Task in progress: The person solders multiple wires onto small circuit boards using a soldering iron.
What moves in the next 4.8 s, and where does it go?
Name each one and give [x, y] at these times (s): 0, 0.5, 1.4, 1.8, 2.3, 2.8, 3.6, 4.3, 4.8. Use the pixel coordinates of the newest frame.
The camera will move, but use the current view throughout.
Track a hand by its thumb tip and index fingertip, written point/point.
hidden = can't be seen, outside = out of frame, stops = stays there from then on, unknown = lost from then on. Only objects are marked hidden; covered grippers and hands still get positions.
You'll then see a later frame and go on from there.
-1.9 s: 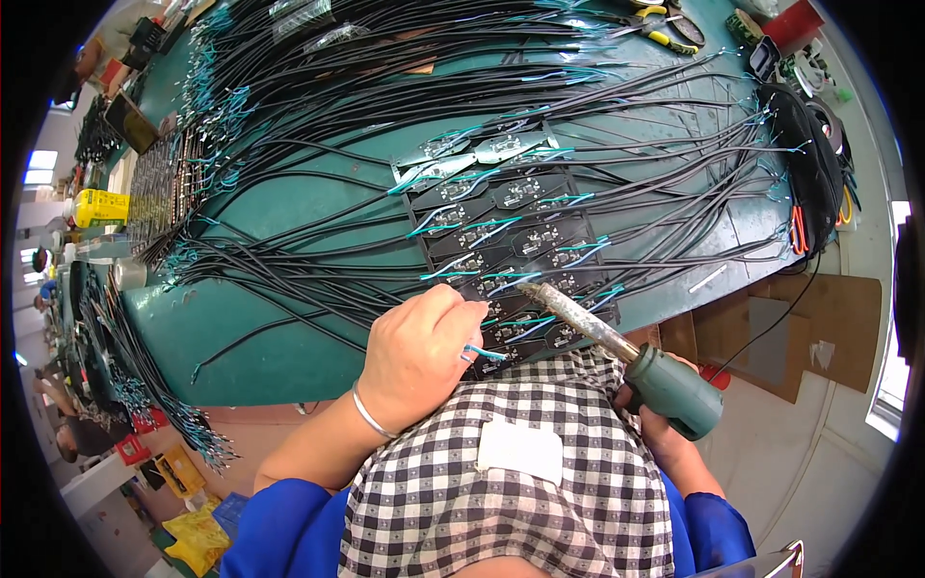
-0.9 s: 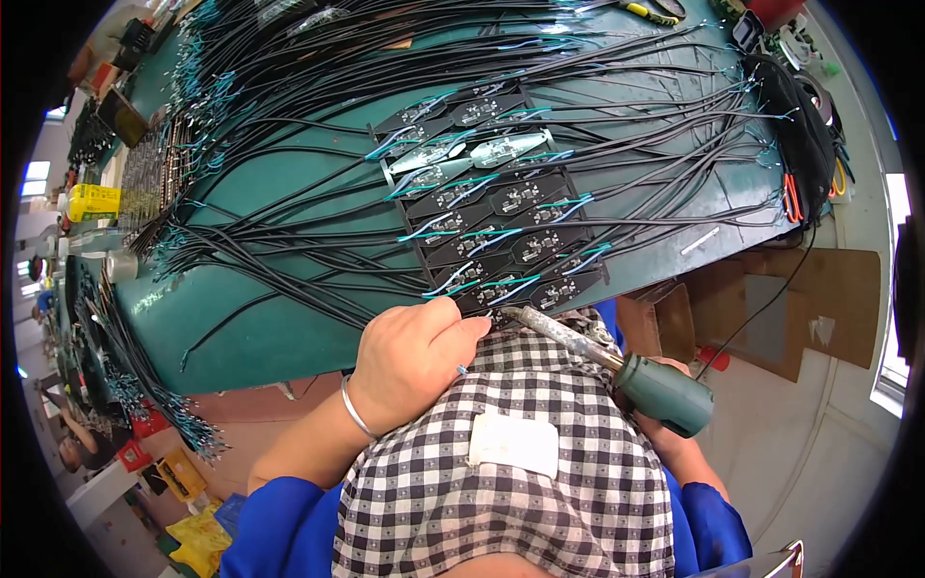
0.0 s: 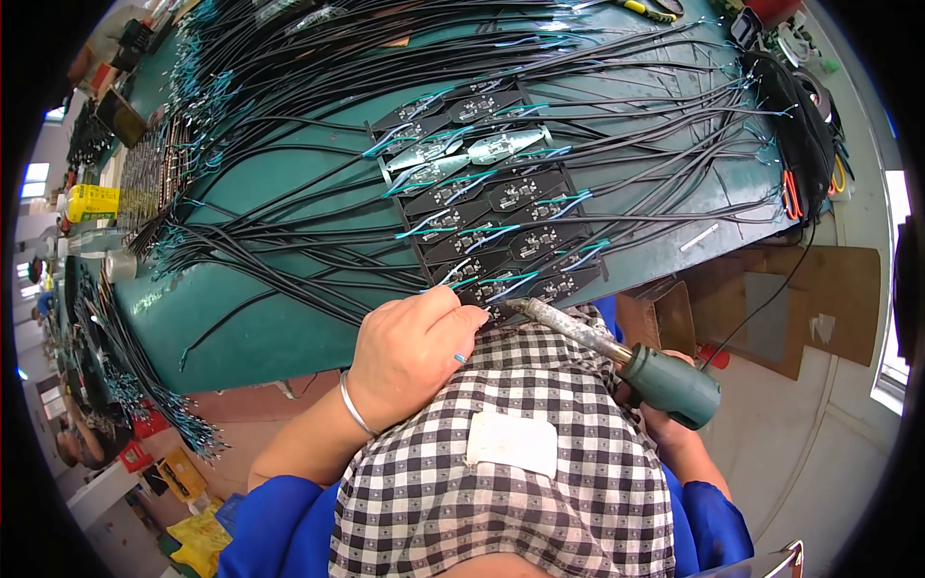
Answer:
green soldering gun: [645, 368] [636, 374] [665, 363] [667, 352] [692, 326] [655, 392] [640, 384] [641, 380] [664, 382]
few black cables with blue wire ends: [296, 283] [298, 284] [297, 287] [294, 282] [146, 284] [314, 291] stops
left hand: [461, 327]/[476, 319] [467, 334]/[473, 328] [462, 332]/[469, 328] [459, 359]/[475, 335] [61, 302]/[52, 214] [509, 301]/[526, 292] [510, 308]/[524, 298] [513, 303]/[524, 295] [511, 300]/[525, 293]
right hand: [630, 402]/[632, 369] [622, 419]/[632, 367] [642, 406]/[651, 350] [661, 395]/[642, 345] [692, 374]/[657, 322] [629, 425]/[644, 384] [620, 426]/[641, 374] [624, 410]/[633, 383] [638, 420]/[663, 368]

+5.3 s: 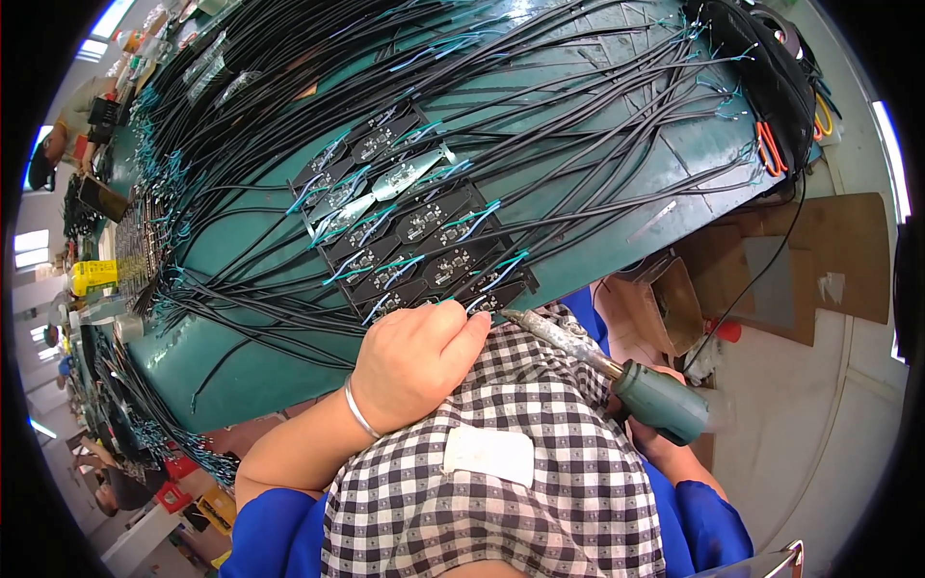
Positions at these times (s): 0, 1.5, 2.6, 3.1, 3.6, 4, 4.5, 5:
green soldering gun: [633, 383] [672, 347] [631, 358] [650, 336] [633, 322] [621, 317] [620, 315] [643, 304]
few black cables with blue wire ends: [277, 341] [235, 333] [245, 331] [250, 333] [254, 334] stops
left hand: [465, 338]/[482, 323] [427, 315]/[444, 299] [448, 314]/[455, 291] [458, 321]/[461, 305] stops
right hand: [614, 417]/[617, 387] [661, 388]/[629, 357] [616, 400]/[622, 368] [658, 394]/[648, 357] [660, 377]/[645, 340] [663, 381]/[654, 300] [664, 377]/[654, 309] [676, 367]/[661, 320]

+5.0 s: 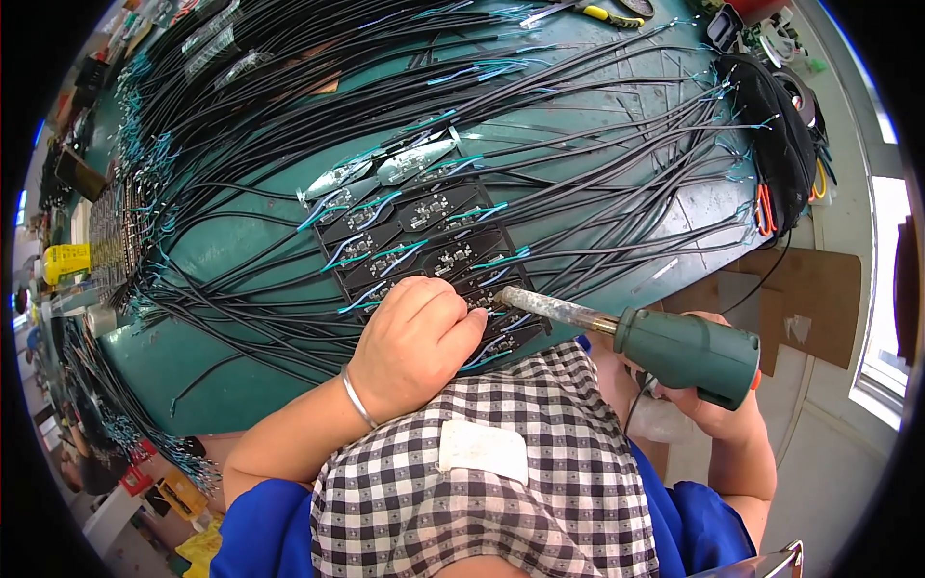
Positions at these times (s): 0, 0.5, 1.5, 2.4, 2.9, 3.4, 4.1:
green soldering gun: [639, 332] [627, 333] [680, 345] [647, 368] [614, 369] [604, 373] [688, 217]
few black cables with blue wire ends: [256, 335] [258, 335] [254, 336] [247, 332] [245, 329] [239, 327] [231, 326]
left hand: [472, 330]/[474, 319] [472, 326]/[477, 324] [468, 332]/[470, 322] [456, 323]/[457, 316] [452, 318]/[450, 314] unknown
right hand: [660, 387]/[654, 349] [649, 387]/[642, 349] [678, 399]/[647, 346] [635, 411]/[626, 370] [604, 404]/[605, 379] [602, 407]/[605, 377] [692, 274]/[649, 222]

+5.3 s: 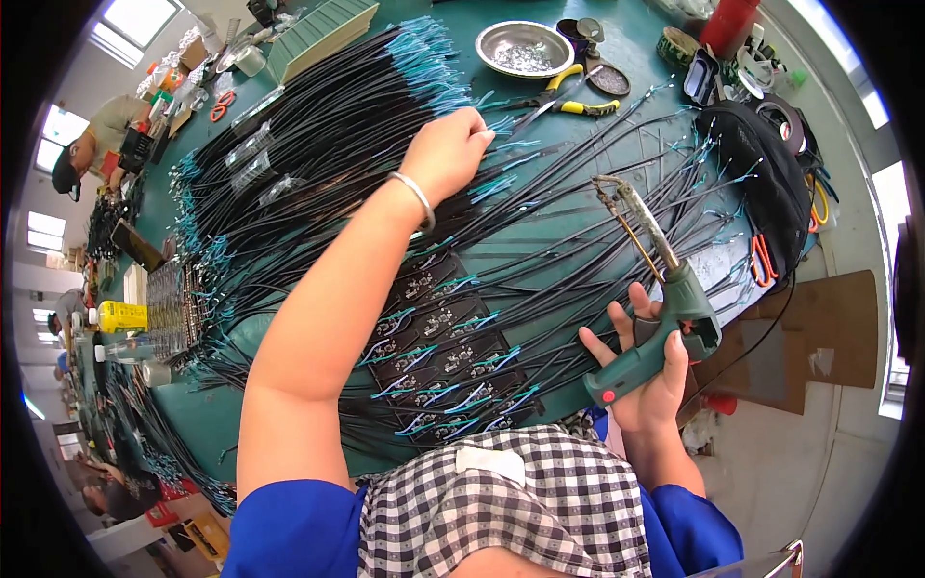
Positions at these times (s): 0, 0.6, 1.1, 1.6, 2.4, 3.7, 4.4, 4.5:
green soldering gun: [682, 289] [681, 288] [694, 292] [675, 392] [625, 414] [639, 412] [622, 410] [620, 410]
pair of black cables with blue wire ends: [340, 195] [338, 221] [289, 301] [246, 391] [260, 370] stops
left hand: [487, 132]/[479, 137] [520, 148]/[509, 144] unknown
right hand: [678, 332]/[651, 300] [680, 330]/[652, 299] [694, 326]/[666, 298] [654, 430]/[634, 395] [620, 448]/[614, 423] [619, 433]/[613, 415] [608, 445]/[606, 421] [606, 445]/[603, 420]

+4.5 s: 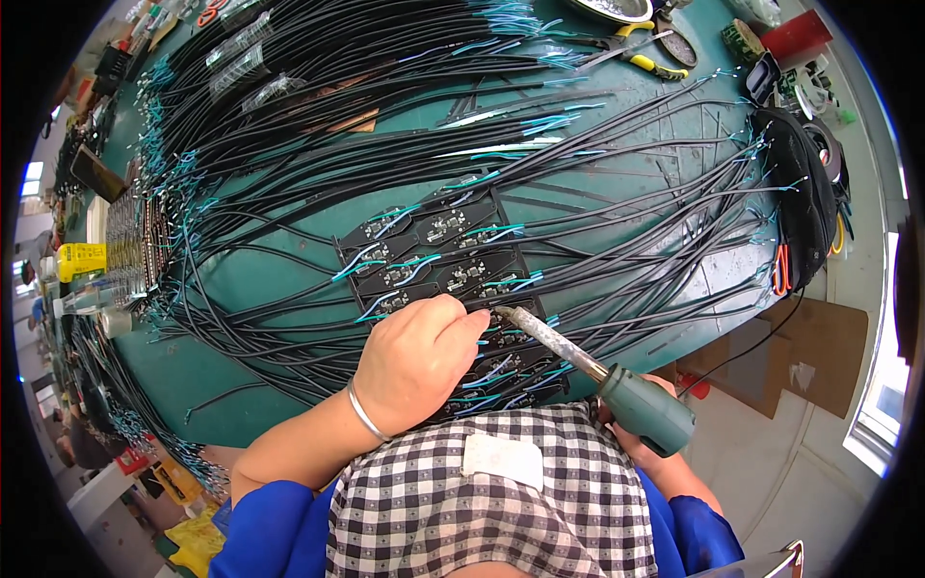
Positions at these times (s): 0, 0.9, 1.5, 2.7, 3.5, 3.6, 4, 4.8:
green soldering gun: [619, 387] [652, 388] [652, 375] [629, 363] [615, 346] [615, 346] [642, 346] [665, 337]
pair of black cables with blue wire ends: [224, 329] [220, 328] [217, 327] [209, 330] [205, 330] stops
right hand: [600, 422]/[601, 396] [621, 419]/[616, 400] [627, 404]/[611, 393] [625, 392]/[619, 379] [604, 400]/[603, 367] [605, 401]/[602, 368] [621, 396]/[616, 367] [637, 387]/[630, 361]

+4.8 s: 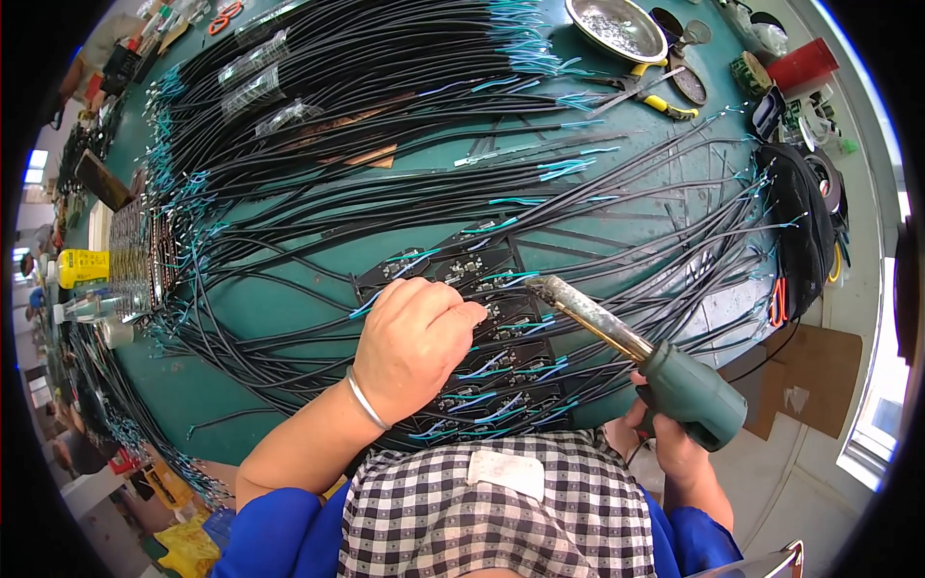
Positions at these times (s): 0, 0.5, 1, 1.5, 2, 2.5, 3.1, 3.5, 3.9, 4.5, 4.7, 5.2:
green soldering gun: [665, 367] [642, 379] [630, 381] [624, 385] [638, 378] [656, 371] [759, 342] [756, 338] [752, 321] [639, 324] [622, 320] [614, 326]
black cable with blue wire ends: hidden hidden hidden hidden hidden hidden [378, 169] [317, 148] [298, 140] [276, 132] stops
left hand: [462, 326]/[477, 316] [462, 325]/[479, 316] [472, 344]/[484, 327] [464, 342]/[487, 329] [465, 343]/[486, 329] [469, 347]/[481, 331] [555, 159]/[544, 151] [537, 78]/[528, 83] [188, 295]/[203, 225] [441, 306]/[459, 291] stops
right hand: [637, 412]/[632, 389] [627, 427]/[626, 402] [622, 435]/[620, 403] [621, 419]/[627, 390] [623, 429]/[623, 400] [632, 421]/[630, 393] [741, 385]/[737, 340] [735, 380]/[732, 336] [732, 378]/[711, 328] [645, 387]/[643, 347] [633, 386]/[630, 340] [635, 381]/[631, 337]

